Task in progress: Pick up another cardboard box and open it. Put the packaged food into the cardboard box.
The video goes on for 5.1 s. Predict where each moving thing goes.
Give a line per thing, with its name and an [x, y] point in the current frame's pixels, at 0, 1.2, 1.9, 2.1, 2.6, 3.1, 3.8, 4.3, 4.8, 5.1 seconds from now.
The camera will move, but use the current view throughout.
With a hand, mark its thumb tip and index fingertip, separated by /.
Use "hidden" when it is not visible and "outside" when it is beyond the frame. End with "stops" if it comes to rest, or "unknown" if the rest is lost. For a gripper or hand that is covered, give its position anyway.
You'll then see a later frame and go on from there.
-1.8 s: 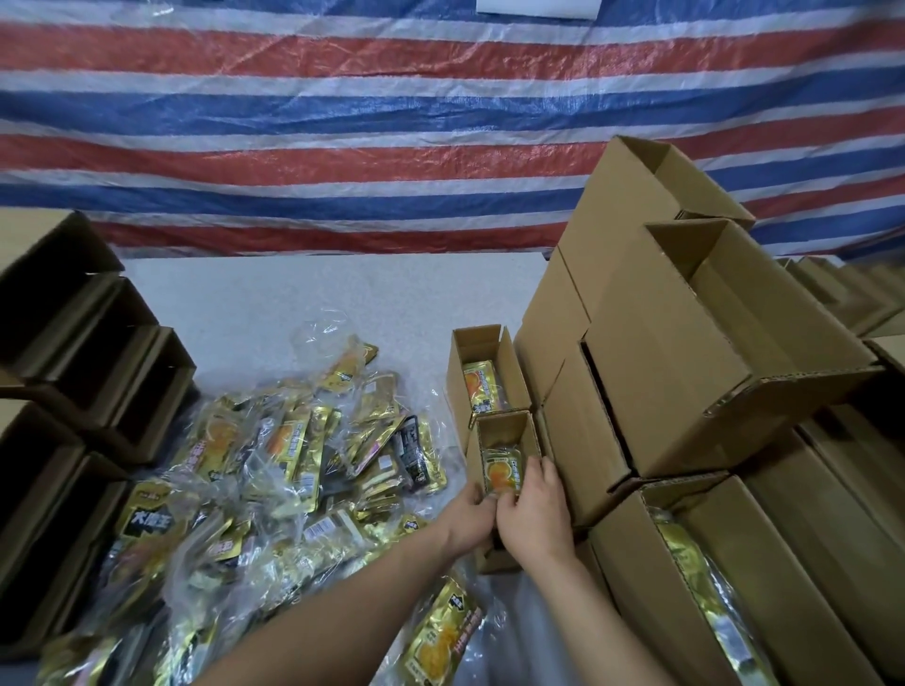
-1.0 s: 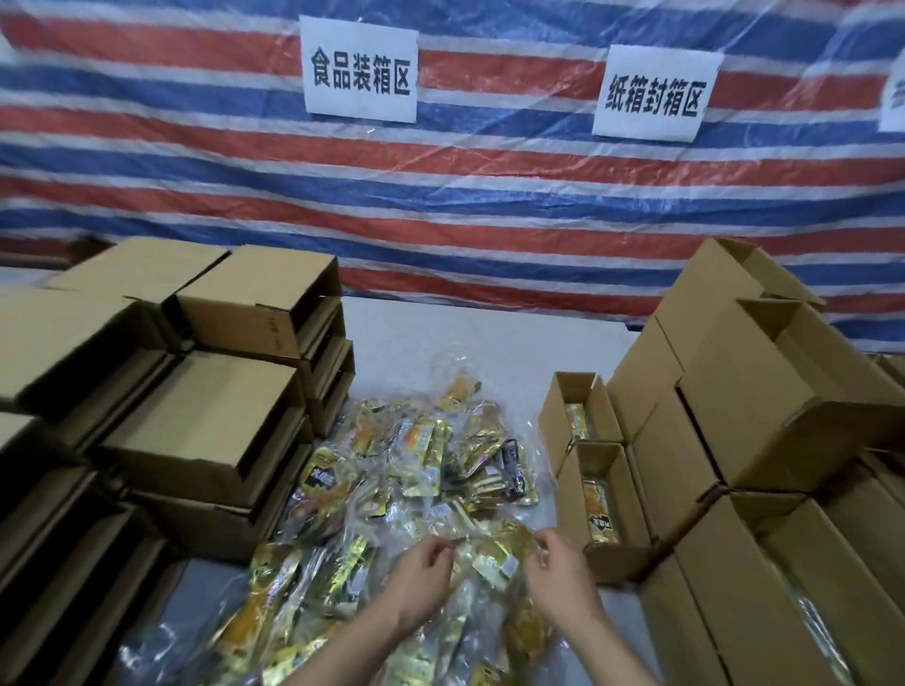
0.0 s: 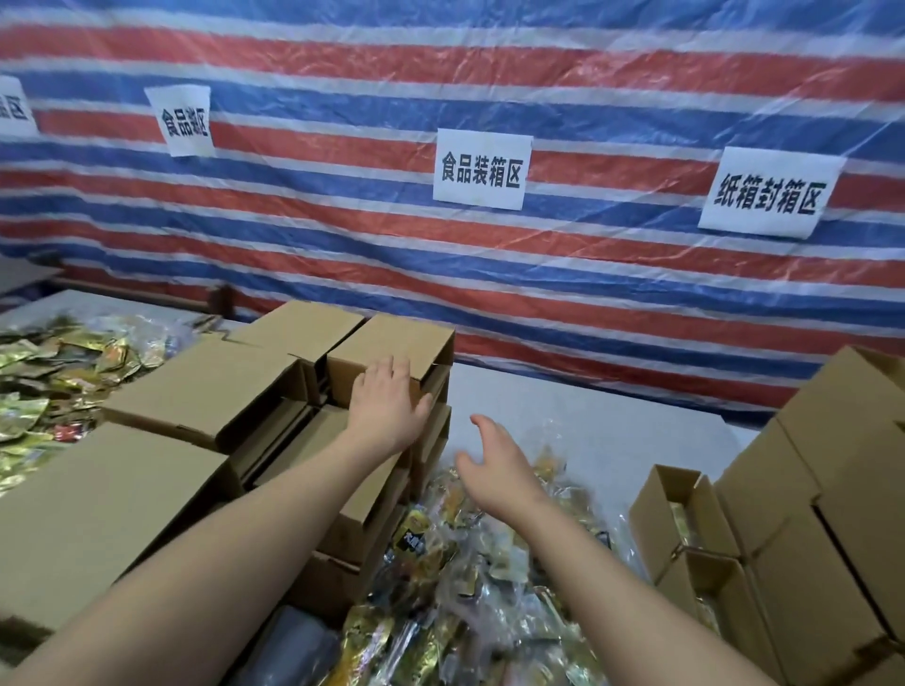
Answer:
open brown cardboard box: [393, 359] [547, 448] outside outside outside outside stops
clear bag of gold snack packets: [603, 670] [603, 670] [603, 670] [603, 670] [603, 670] [603, 670] [614, 666] [617, 605] [628, 552] [637, 577]
left hand: [428, 389]/[400, 353] [501, 386]/[517, 387] outside outside outside [613, 633]/[592, 621] outside/[595, 616] [634, 617]/[585, 586] [617, 574]/[615, 545] [649, 609]/[623, 535]
right hand: [457, 445]/[472, 409] [587, 400]/[572, 385] outside outside outside outside outside [661, 640]/[650, 658] [673, 515]/[595, 520] [630, 542]/[582, 541]

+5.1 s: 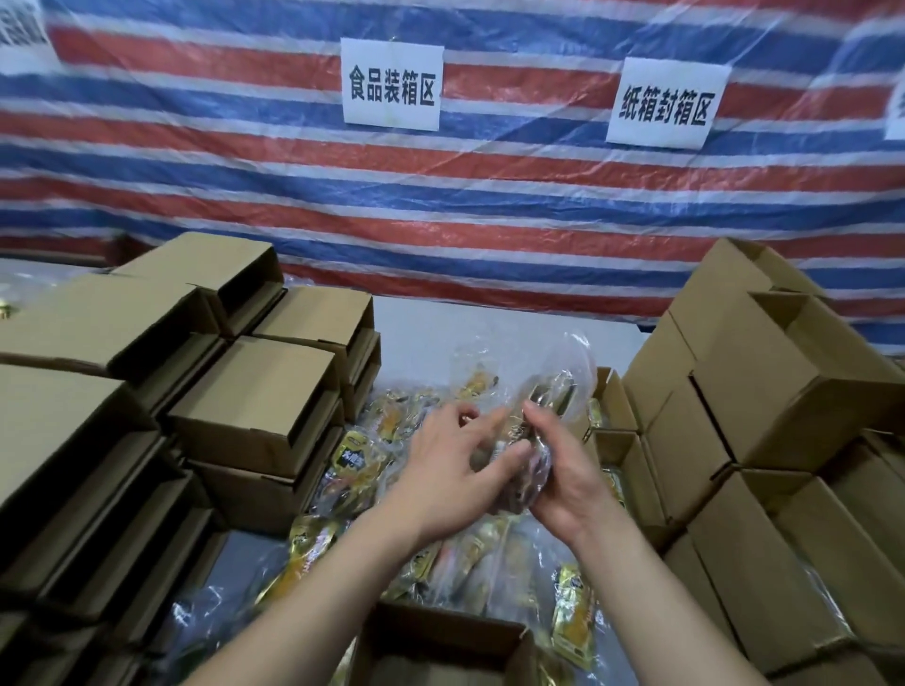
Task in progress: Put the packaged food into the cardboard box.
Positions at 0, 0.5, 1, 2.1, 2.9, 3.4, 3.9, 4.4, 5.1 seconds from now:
open brown cardboard box: [443, 651] [440, 680] outside outside outside [481, 655] stops
clear bag of gold snack packets: [530, 436] [498, 527] [416, 630] [404, 683] outside outside stops
clear bag of gold and orange snack packets: [573, 612] [573, 612] [573, 612] [573, 612] [573, 612] [573, 612] [573, 612] [586, 611] [604, 563]
left hand: [524, 445]/[514, 400] [401, 592]/[408, 579] [386, 606]/[411, 607] [396, 596]/[405, 615] [400, 596]/[411, 619] [422, 567]/[430, 572] [567, 558]/[538, 538] [591, 606]/[547, 554] [601, 537]/[591, 544]
right hand: [518, 402]/[483, 413] [464, 540]/[454, 514] [425, 670]/[392, 616] outside [412, 662]/outside [467, 592]/[475, 619] [606, 555]/[596, 579] [631, 581]/[629, 607] [635, 552]/[627, 566]

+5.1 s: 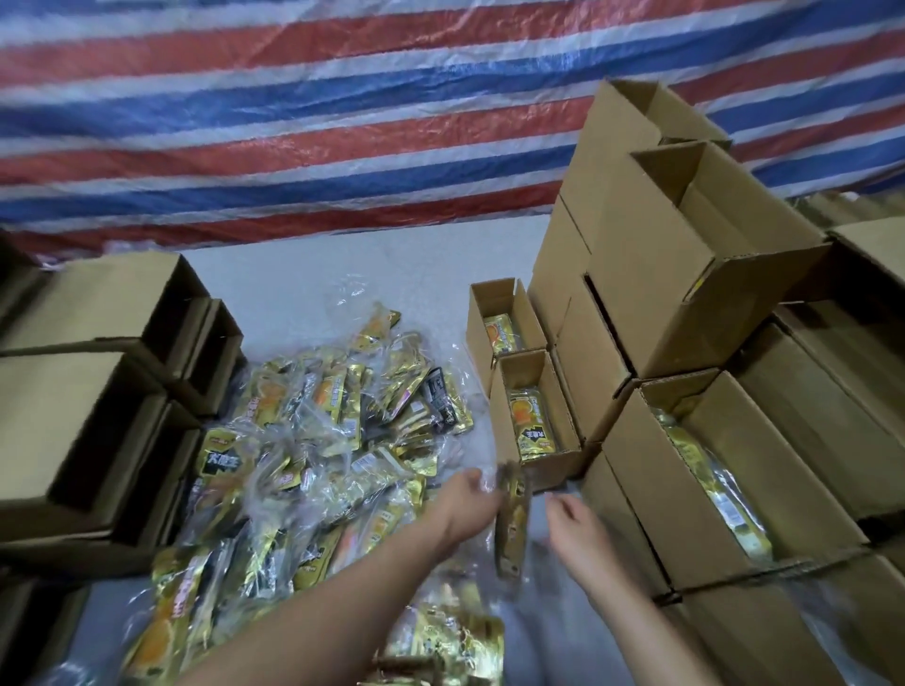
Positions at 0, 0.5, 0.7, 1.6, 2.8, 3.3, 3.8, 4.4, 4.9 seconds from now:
open brown cardboard box: outside outside outside outside outside outside outside [435, 669] [570, 584]
clear bag of gold and orange snack packets: [511, 519] [388, 449] [357, 462] [342, 646] [350, 681] outside [563, 550] stops
left hand: [505, 490]/[498, 498] [357, 426]/[352, 431] [278, 419]/[346, 415] [252, 649]/[287, 658] [260, 645]/[281, 677] [262, 643]/[279, 680] [252, 649]/[288, 670] [395, 579]/[371, 531] [542, 574]/[537, 568]
right hand: [545, 494]/[537, 512] [371, 424]/[366, 421] [314, 435]/[328, 419] outside/[248, 673] outside outside [330, 670]/[333, 608] [497, 554]/[501, 560] [611, 562]/[609, 564]

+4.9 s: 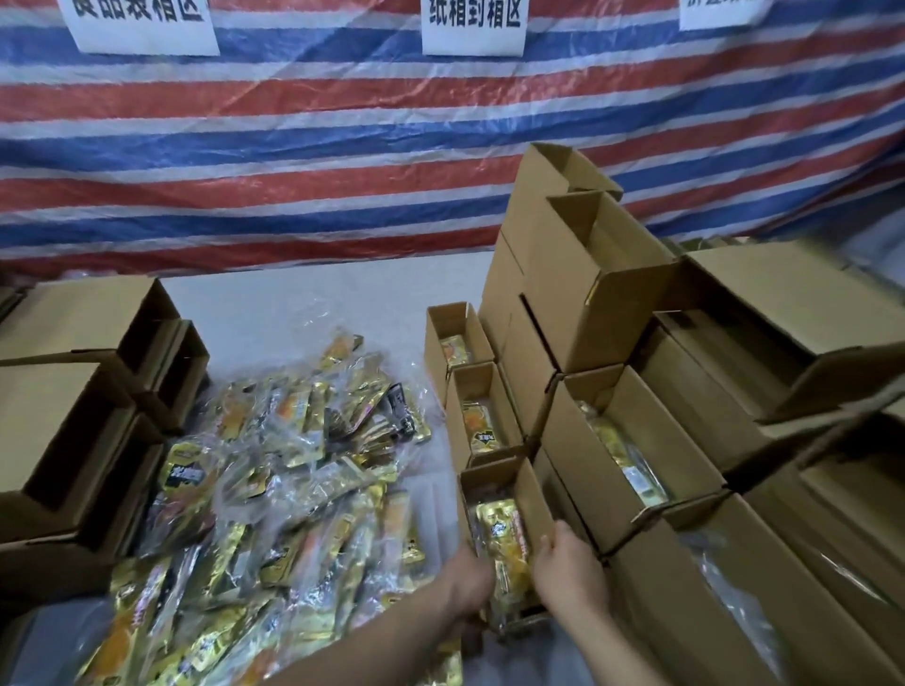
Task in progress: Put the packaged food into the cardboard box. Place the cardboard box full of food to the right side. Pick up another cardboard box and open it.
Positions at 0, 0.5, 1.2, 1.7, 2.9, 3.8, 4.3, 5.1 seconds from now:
open brown cardboard box: [508, 540] [515, 510] [512, 509] [489, 534] stops
open brown cardboard box: outside outside outside outside hidden outside [304, 668] outside
left hand: [488, 547]/[486, 547] [501, 521]/[506, 524] [409, 492]/[410, 497] [157, 536]/[175, 549] outside outside [252, 597]/[249, 602] [251, 569]/[254, 569]
right hand: [547, 534]/[547, 537] [545, 520]/[545, 513] [470, 487]/[472, 469] [302, 536]/[303, 541] outside [35, 605]/[38, 621] [363, 581]/[366, 589] [305, 655]/[322, 624]

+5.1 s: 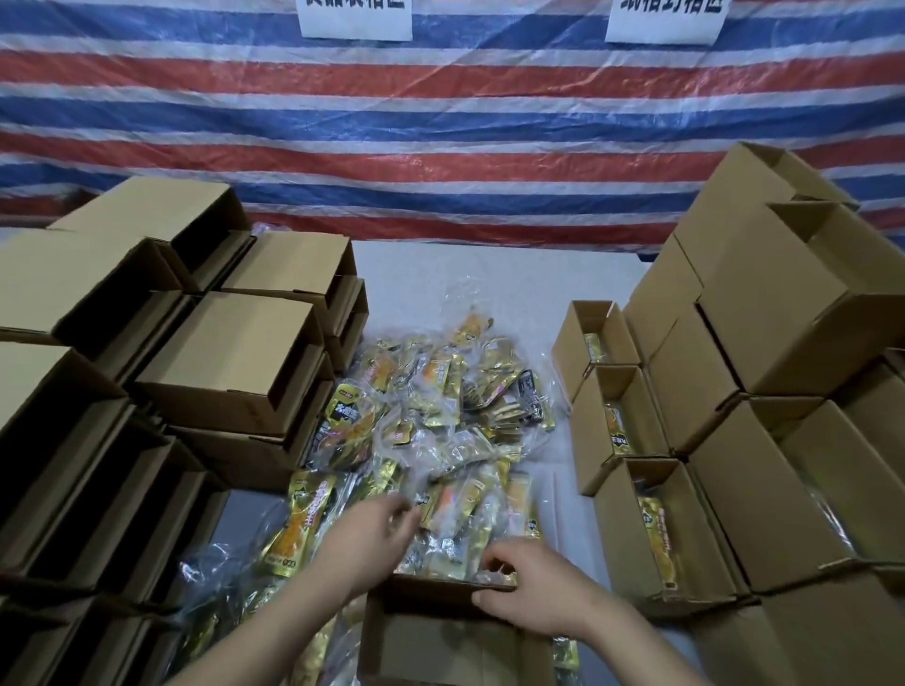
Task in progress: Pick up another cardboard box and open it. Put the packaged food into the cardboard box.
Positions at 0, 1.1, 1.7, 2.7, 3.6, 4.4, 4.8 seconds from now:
open brown cardboard box: [452, 636] [455, 614] [455, 614] [452, 648] [449, 645] [452, 646] [461, 644]
clear bag of gold snack packets: [379, 481] [400, 437] [482, 424] [438, 634] [414, 639] [413, 637] [434, 636]
left hand: [424, 504]/[419, 505] [422, 441]/[412, 443] [509, 374]/[481, 459] [395, 556]/[408, 562] [392, 562]/[395, 596] [394, 562]/[402, 586] [399, 567]/[403, 592]
right hand: [470, 592]/[476, 570] [483, 493]/[485, 491] [501, 385]/[431, 407] [445, 650]/[457, 600] [415, 647]/[423, 629] [428, 625]/[439, 646] [431, 556]/[440, 586]

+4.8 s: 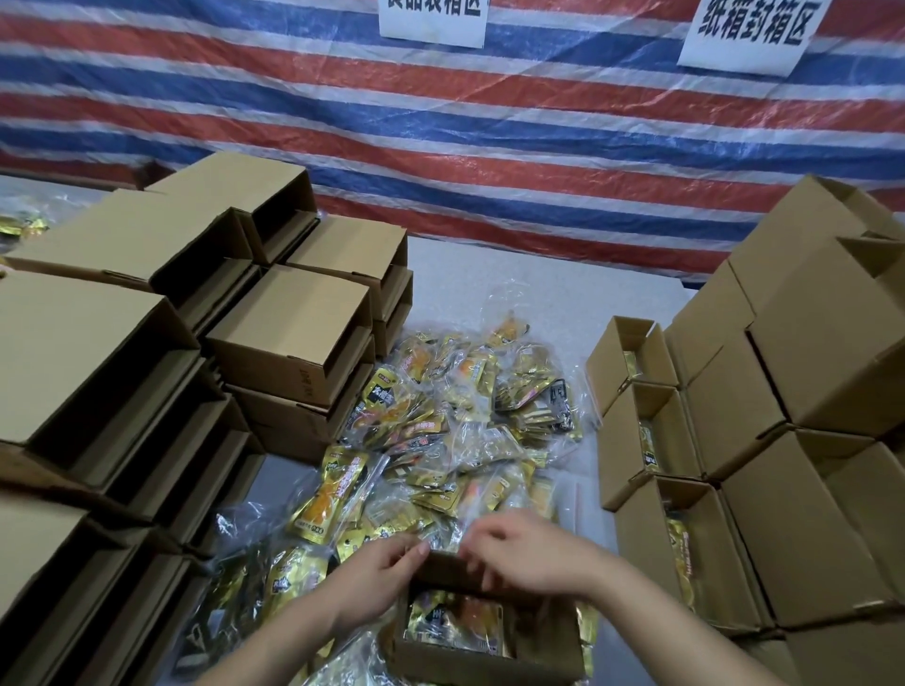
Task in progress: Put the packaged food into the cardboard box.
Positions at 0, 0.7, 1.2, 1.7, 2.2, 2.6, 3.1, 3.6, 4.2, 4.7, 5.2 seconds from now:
open brown cardboard box: [488, 622] [490, 603] [490, 603] [490, 603] [490, 603] [490, 603] [490, 603] [490, 603] [490, 603] [483, 625] [478, 633]
clear zip bag of gold and orange snack packets: [331, 494] [340, 481] [345, 479] [343, 488] [384, 441] [480, 395] [538, 375] [545, 396] [597, 415] [529, 477] [449, 604]
left hand: [429, 545]/[429, 570] [366, 496]/[320, 467] [373, 491]/[340, 476] [356, 473]/[329, 466] [382, 420]/[394, 423] [457, 338]/[496, 347] [515, 301]/[564, 308] [503, 354]/[487, 313] [533, 378]/[539, 327] [437, 544]/[442, 540] [431, 539]/[440, 554]
right hand: [465, 536]/[469, 567] [480, 503]/[492, 528] [489, 501]/[495, 526] [477, 484]/[483, 511] [461, 435]/[457, 453] [513, 370]/[458, 388] [575, 354]/[494, 358] [594, 350]/[514, 347] [577, 401]/[538, 391] [518, 545]/[501, 486] [451, 631]/[447, 601]

